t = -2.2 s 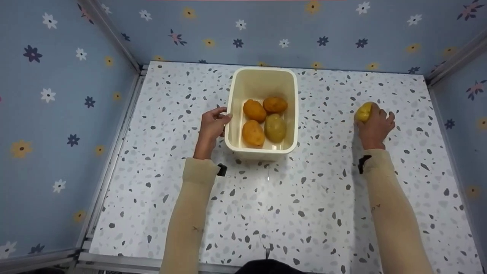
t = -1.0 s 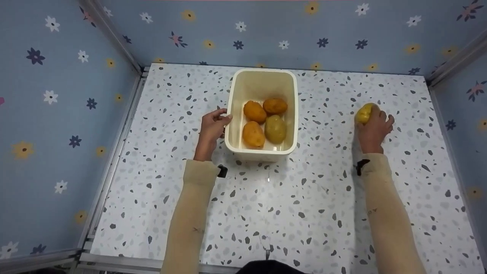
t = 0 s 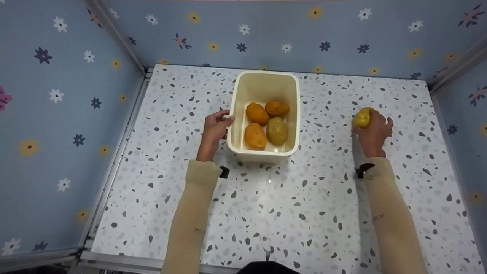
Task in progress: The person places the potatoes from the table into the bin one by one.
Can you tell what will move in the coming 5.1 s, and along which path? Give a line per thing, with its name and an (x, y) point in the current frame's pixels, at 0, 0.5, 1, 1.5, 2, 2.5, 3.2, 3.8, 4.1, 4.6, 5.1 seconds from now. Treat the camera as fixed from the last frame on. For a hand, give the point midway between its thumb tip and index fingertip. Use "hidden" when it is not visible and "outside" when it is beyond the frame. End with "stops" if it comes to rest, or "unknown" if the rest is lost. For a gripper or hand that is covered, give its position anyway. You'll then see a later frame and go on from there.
glossy yellow potato: (364, 118) (354, 108) (344, 97) (336, 89) (326, 85) (314, 81) (299, 81) (289, 82) (284, 82) (275, 80) (267, 82)
right hand: (359, 113) (348, 105) (337, 94) (328, 88) (318, 84) (306, 82) (291, 82) (282, 82) (275, 82) (267, 80) (259, 81)

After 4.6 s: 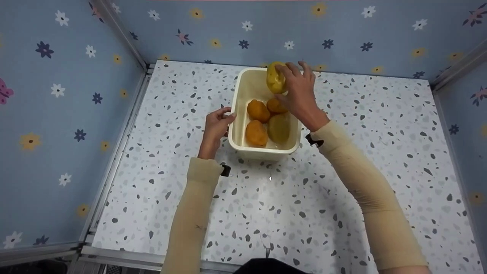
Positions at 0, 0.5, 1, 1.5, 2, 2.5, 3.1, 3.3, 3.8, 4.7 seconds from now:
glossy yellow potato: (277, 77) (269, 79) (262, 81) (256, 88) (255, 92) (259, 99) (262, 95) stops
right hand: (269, 77) (261, 78) (254, 81) (249, 87) (248, 90) (251, 96) (257, 94) (258, 92) (260, 85) (282, 74)

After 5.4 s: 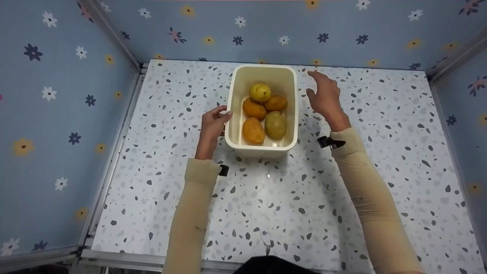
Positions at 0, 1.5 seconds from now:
right hand: (303, 78) (329, 105)

